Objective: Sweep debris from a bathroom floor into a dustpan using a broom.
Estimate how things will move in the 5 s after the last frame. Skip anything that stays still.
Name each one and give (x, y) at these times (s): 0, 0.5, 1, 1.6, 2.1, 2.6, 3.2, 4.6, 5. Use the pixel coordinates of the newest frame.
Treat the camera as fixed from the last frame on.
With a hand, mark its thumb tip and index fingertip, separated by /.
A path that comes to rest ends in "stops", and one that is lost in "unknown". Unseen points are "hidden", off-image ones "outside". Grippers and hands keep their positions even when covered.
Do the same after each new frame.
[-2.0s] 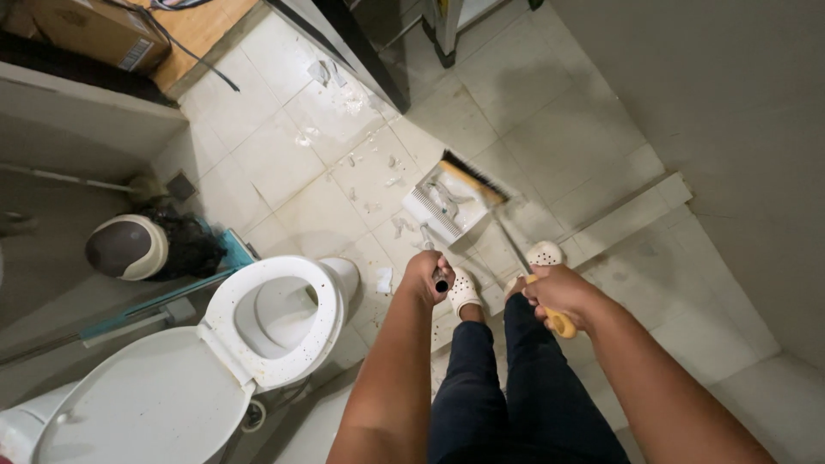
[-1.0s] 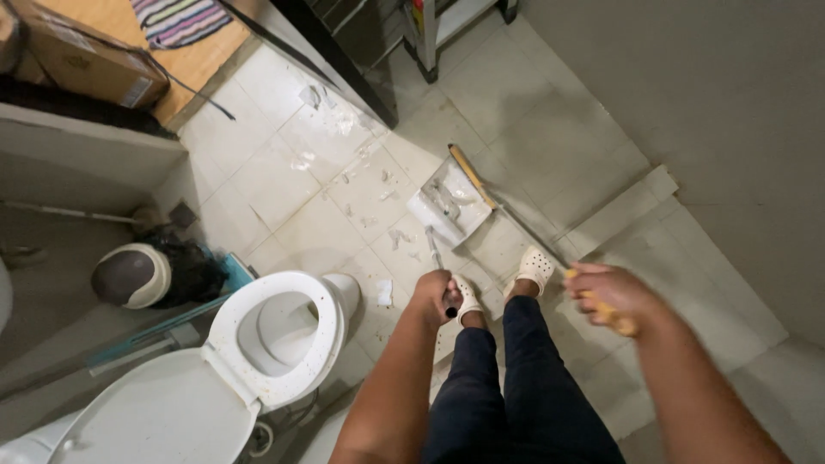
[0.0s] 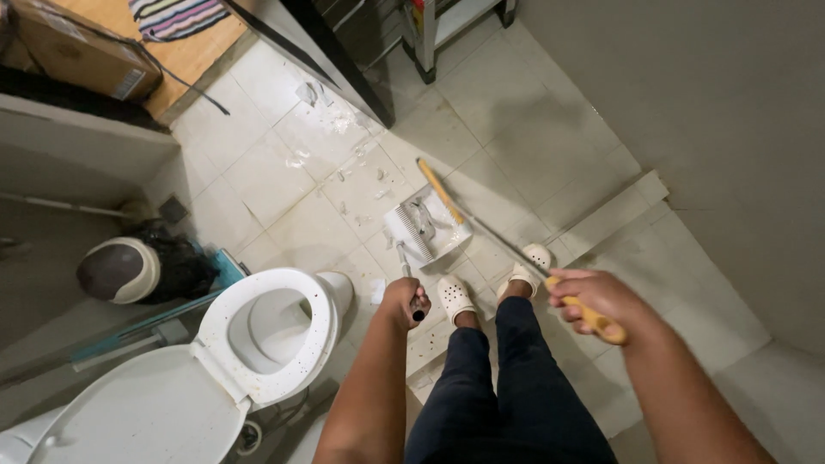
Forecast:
broom with yellow handle: (498, 241) (524, 242) (491, 227) (519, 239) (473, 240) (452, 266) (505, 228) (554, 206) (599, 148)
white long-handled dustpan: (424, 228) (424, 225) (419, 226) (410, 236) (405, 237) (400, 242) (400, 239) (451, 186) (453, 179)
left hand: (418, 284)/(417, 286) (424, 279)/(423, 279) (402, 279)/(402, 281) (398, 295)/(397, 295) (401, 288)/(399, 288) (408, 288)/(407, 288) (409, 288)/(411, 286) (448, 244)/(449, 242) (449, 240)/(451, 239)
right hand: (555, 290)/(546, 273) (525, 292)/(527, 291) (542, 280)/(538, 263) (525, 301)/(527, 301) (525, 289)/(521, 281) (493, 309)/(490, 297) (514, 280)/(517, 273) (613, 253)/(607, 238) (617, 212)/(617, 212)

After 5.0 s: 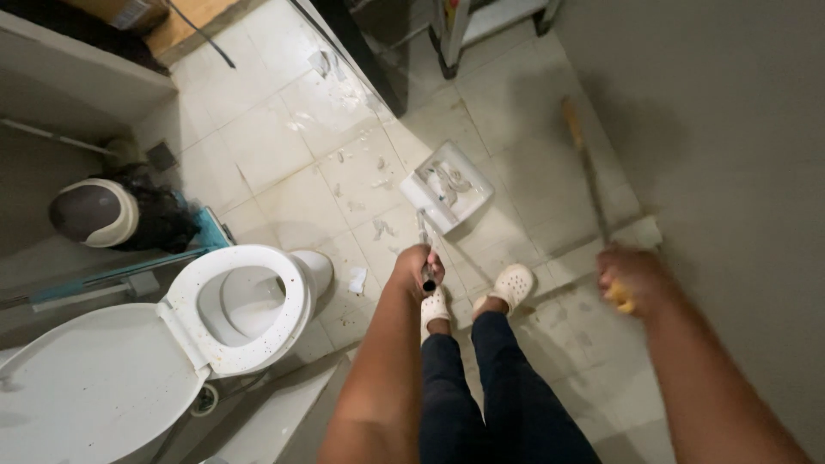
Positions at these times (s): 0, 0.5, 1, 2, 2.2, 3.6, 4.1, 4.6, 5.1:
broom with yellow handle: (594, 196) (532, 219) (592, 173) (486, 150) (468, 144) (561, 100) (591, 41) (542, 69) (468, 68)
white long-handled dustpan: (445, 191) (447, 198) (449, 170) (414, 144) (412, 143) (449, 114) (454, 107) (454, 115) (444, 126)
left hand: (429, 251)/(431, 251) (436, 247)/(436, 245) (419, 218)/(421, 220) (408, 169)/(408, 166) (412, 162)/(417, 158) (445, 165)/(447, 163) (463, 149)/(459, 149) (463, 152)/(463, 150) (447, 167)/(448, 165)
right hand: (597, 264)/(597, 263) (590, 271)/(580, 260) (623, 240)/(620, 219) (506, 211)/(504, 207) (521, 196)/(518, 190) (580, 152)/(586, 155) (670, 74)/(665, 81) (618, 104)/(618, 107) (554, 121)/(537, 112)

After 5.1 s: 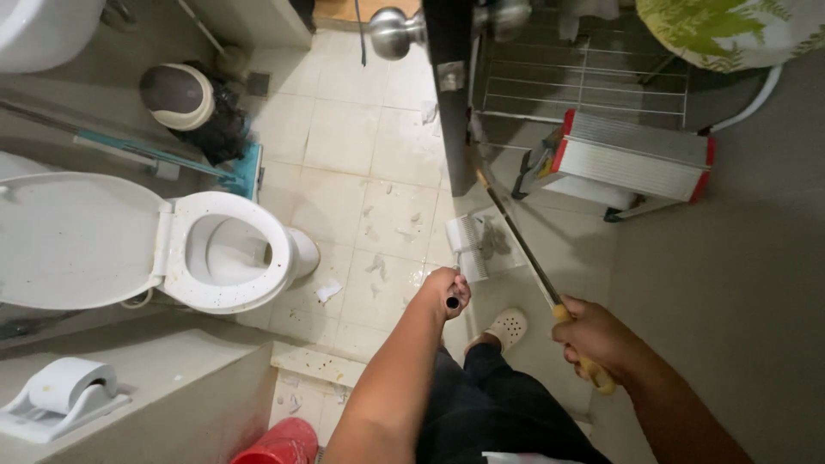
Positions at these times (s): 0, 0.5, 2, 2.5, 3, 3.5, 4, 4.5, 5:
broom with yellow handle: (521, 241) (477, 257) (449, 270) (481, 257) (476, 256) (449, 285) (491, 225) (486, 207) (514, 199)
white long-handled dustpan: (480, 245) (449, 243) (398, 231) (395, 230) (392, 232) (391, 240) (389, 243) (402, 239) (408, 220)
left hand: (459, 276)/(461, 275) (437, 277)/(438, 274) (384, 267)/(386, 264) (386, 268)/(384, 265) (379, 274)/(378, 273) (377, 281)/(377, 275) (375, 279)/(374, 274) (383, 272)/(381, 271) (392, 259)/(392, 258)
right hand: (550, 333)/(546, 309) (498, 339)/(511, 304) (479, 335)/(482, 314) (484, 320)/(489, 320) (517, 333)/(525, 312) (463, 347)/(466, 347) (502, 273)/(506, 277) (516, 248)/(522, 255) (537, 238)/(546, 240)

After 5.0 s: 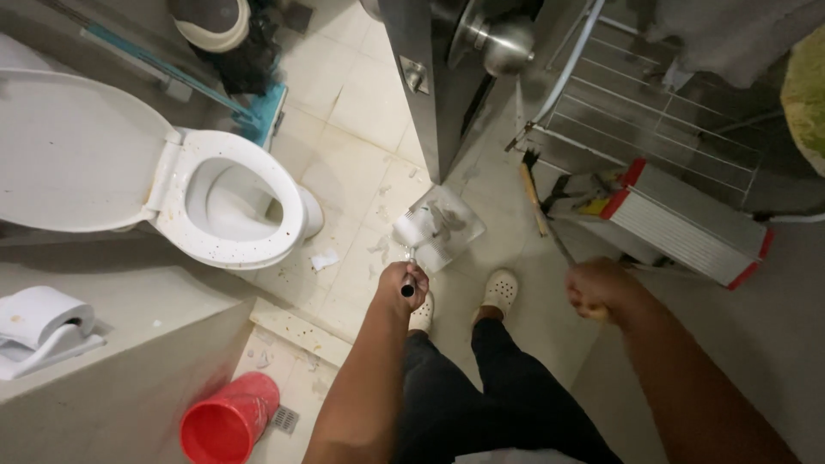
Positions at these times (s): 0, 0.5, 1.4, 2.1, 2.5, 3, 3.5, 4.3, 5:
broom with yellow handle: (557, 240) (537, 247) (546, 226) (512, 223) (500, 205) (501, 213) (488, 186) (490, 166) (466, 160)
white long-handled dustpan: (438, 228) (434, 224) (429, 224) (430, 220) (432, 222) (433, 222) (430, 207) (395, 169) (390, 167)
black door: (446, 80) (446, 80) (446, 80) (435, 82) (428, 75) (428, 53) (429, 17) (405, 30) (405, 30)
left hand: (411, 264)/(412, 264) (416, 253)/(416, 249) (421, 251)/(419, 249) (425, 250)/(423, 251) (425, 251)/(423, 251) (425, 254)/(427, 255) (415, 252)/(416, 254) (403, 213)/(404, 214) (404, 213)/(406, 212)
right hand: (568, 287)/(579, 293) (578, 311)/(586, 312) (605, 268)/(604, 267) (553, 293)/(549, 283) (538, 268)/(540, 239) (536, 266)/(536, 244) (519, 239)/(522, 243) (509, 224)/(508, 219) (509, 206)/(508, 208)

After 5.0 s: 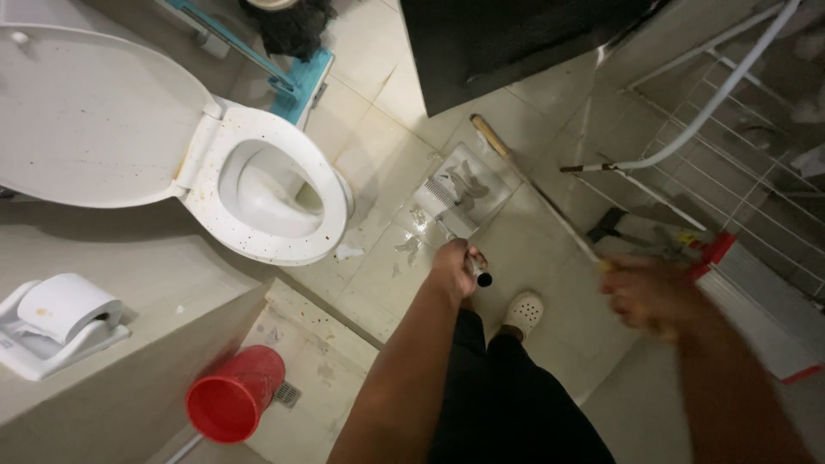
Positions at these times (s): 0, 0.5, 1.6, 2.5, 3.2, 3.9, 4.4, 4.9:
broom with yellow handle: (557, 213) (541, 218) (555, 200) (607, 149) (590, 146) (611, 128) (555, 189) (579, 143)
white long-handled dustpan: (459, 192) (458, 193) (471, 195) (485, 171) (481, 171) (483, 186) (467, 199) (467, 197)
black door: (509, 45) (509, 45) outside outside stops
left hand: (466, 246)/(468, 244) (462, 246)/(463, 246) (461, 241)/(458, 244) (472, 220)/(468, 222) (469, 218)/(469, 217) (464, 230)/(464, 231) (462, 231)/(459, 230) (467, 247)/(468, 241)
right hand: (599, 277)/(596, 277) (567, 270)/(567, 291) (572, 277)/(570, 252) (622, 216)/(623, 217) (613, 210)/(613, 212) (668, 179)/(669, 188) (632, 213)/(629, 215) (628, 196)/(622, 195)

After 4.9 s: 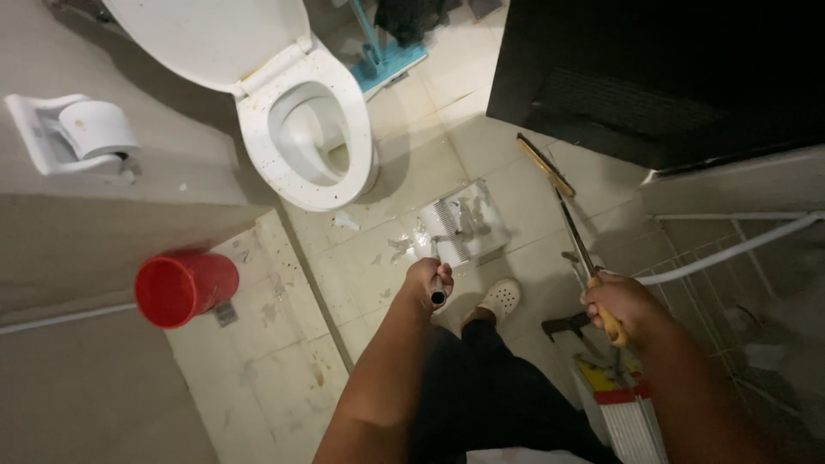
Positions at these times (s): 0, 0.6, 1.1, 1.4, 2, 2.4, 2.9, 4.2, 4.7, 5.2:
broom with yellow handle: (572, 229) (529, 251) (511, 288) (520, 282) (525, 263) (471, 299) (481, 260) (453, 312) (482, 307) (509, 283)
white long-handled dustpan: (463, 226) (435, 243) (421, 254) (419, 252) (411, 261) (393, 266) (395, 268) (392, 288) (409, 301) (410, 321)
left hand: (440, 265)/(443, 262) (403, 296)/(403, 296) (402, 296)/(405, 293) (403, 303)/(402, 305) (389, 314)/(389, 314) (388, 314)/(387, 310) (394, 313)/(393, 309) (393, 324)/(394, 326) (416, 343)/(412, 347) (425, 373)/(421, 376)
right hand: (587, 293)/(584, 291) (535, 309)/(532, 305) (549, 358)/(549, 342) (531, 341)/(533, 340) (576, 344)/(581, 325) (482, 353)/(486, 345) (515, 320)/(517, 319) (501, 382)/(501, 376) (538, 367)/(538, 340) (570, 327)/(569, 322)

